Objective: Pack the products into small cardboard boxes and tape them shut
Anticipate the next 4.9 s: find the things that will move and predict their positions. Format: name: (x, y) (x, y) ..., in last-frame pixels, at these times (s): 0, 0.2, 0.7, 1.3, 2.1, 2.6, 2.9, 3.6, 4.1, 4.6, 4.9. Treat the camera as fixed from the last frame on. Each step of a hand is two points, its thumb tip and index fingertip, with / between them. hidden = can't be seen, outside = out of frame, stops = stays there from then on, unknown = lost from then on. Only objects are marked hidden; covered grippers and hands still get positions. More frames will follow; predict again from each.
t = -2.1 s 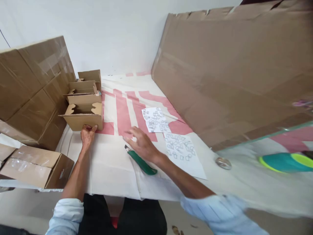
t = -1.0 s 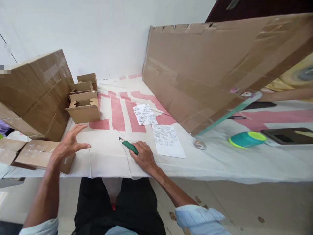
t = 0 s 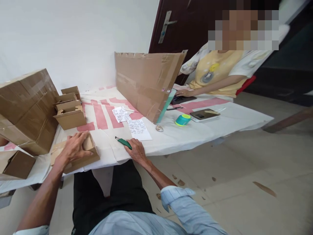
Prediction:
small cardboard box with clear tape: (76, 153) (80, 152) (82, 154) (88, 158) (94, 153) (92, 153) (89, 159) stops
green utility knife: (124, 142) (124, 143) (124, 145) (112, 147) (117, 154) (120, 159) stops
left hand: (91, 152)/(91, 135) (97, 151)/(94, 133) (69, 165)/(60, 142) (75, 175)/(66, 151) (87, 174)/(74, 151) (93, 170)/(79, 150) (98, 170)/(82, 148) (101, 168)/(84, 148) (101, 167)/(83, 147) (101, 168)/(86, 149) (102, 168)/(87, 150)
right hand: (126, 145)/(125, 142) (126, 146)/(126, 142) (126, 147)/(125, 144) (111, 146)/(109, 141) (115, 142)/(114, 142) (99, 137)/(96, 136) (81, 149)/(81, 152) (84, 149)/(86, 151) (84, 150)/(86, 152) (86, 143)/(83, 147) (87, 143)/(84, 147)

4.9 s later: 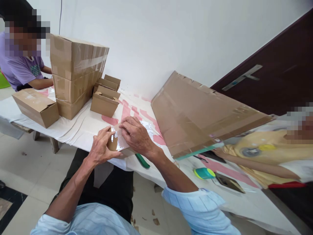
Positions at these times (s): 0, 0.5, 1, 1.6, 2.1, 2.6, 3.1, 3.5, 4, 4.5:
left hand: (121, 156)/(118, 134) (120, 156)/(118, 136) (120, 156)/(119, 138) (115, 139)/(113, 134) (114, 137)/(114, 137) (120, 157)/(115, 129) (119, 158)/(116, 128) (118, 158)/(115, 128) (119, 159)/(118, 130) (121, 159)/(120, 129)
right hand: (124, 128)/(118, 130) (122, 128)/(118, 132) (122, 128)/(117, 132) (121, 129)/(115, 133) (121, 129)/(116, 133) (117, 133)/(115, 136) (115, 135)/(118, 140) stops

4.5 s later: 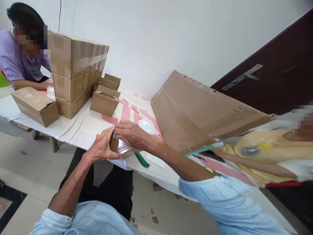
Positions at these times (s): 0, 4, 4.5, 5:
small cardboard box with clear tape: (120, 144) (113, 132) (117, 131) (119, 131)
left hand: (121, 158)/(119, 128) (103, 137)/(100, 120) (101, 136)/(100, 125) (105, 135)/(102, 129)
right hand: (117, 133)/(117, 139) (154, 158)/(151, 154) (154, 155)/(152, 153) (140, 157)/(141, 157)

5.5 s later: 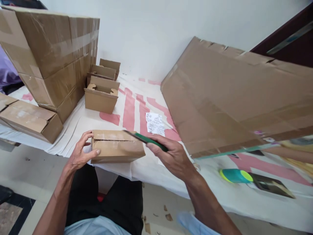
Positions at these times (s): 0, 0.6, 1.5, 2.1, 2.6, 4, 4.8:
small cardboard box with clear tape: (116, 146) (115, 147) (116, 144) (117, 138) (112, 137) (115, 142) (114, 141)
green utility knife: (147, 140) (112, 135) (172, 135) (153, 157) stops
colorful cartoon pencil pouch: hidden hidden hidden hidden hidden (116, 147) (109, 147)
left hand: (99, 150)/(96, 138) (99, 150)/(98, 138) (99, 146)/(99, 130) (101, 144)/(96, 121) (93, 127)/(94, 119) (98, 140)/(94, 122) (81, 146)/(85, 130)
right hand: (147, 143)/(141, 139) (114, 135)/(114, 138) (172, 138)/(165, 134) (142, 140)/(142, 130) (130, 143)/(130, 136) (135, 141)/(138, 144) (124, 149)/(127, 148)

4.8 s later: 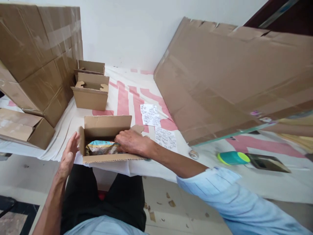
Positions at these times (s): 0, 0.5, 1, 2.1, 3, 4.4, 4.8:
small cardboard box with clear tape: (108, 140) hidden hidden (78, 123) stops
colorful cartoon pencil pouch: (103, 148) (106, 141) (155, 133) (114, 154) (117, 149) (130, 155) (136, 126)
right hand: (119, 148)/(121, 147) (120, 130)/(120, 135) (175, 116)/(174, 123) (127, 156)/(123, 152) (133, 154)/(129, 150) (142, 154)/(144, 156) (145, 129)/(145, 132)

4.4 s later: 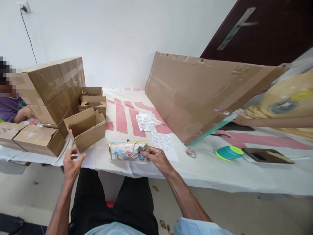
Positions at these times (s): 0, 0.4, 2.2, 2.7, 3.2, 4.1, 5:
small cardboard box with clear tape: (87, 129) (88, 127) (102, 142) (101, 149) (101, 156) (115, 150) (111, 146)
colorful cartoon pencil pouch: (128, 151) (131, 130) (90, 127) stops
left hand: (86, 153)/(79, 149) (82, 147)/(73, 128) (91, 162)/(85, 139) (89, 169)/(83, 142) (91, 174)/(83, 145) (107, 177)/(94, 142) (107, 173)/(96, 147)
right hand: (139, 152)/(143, 155) (140, 132)/(141, 136) unknown

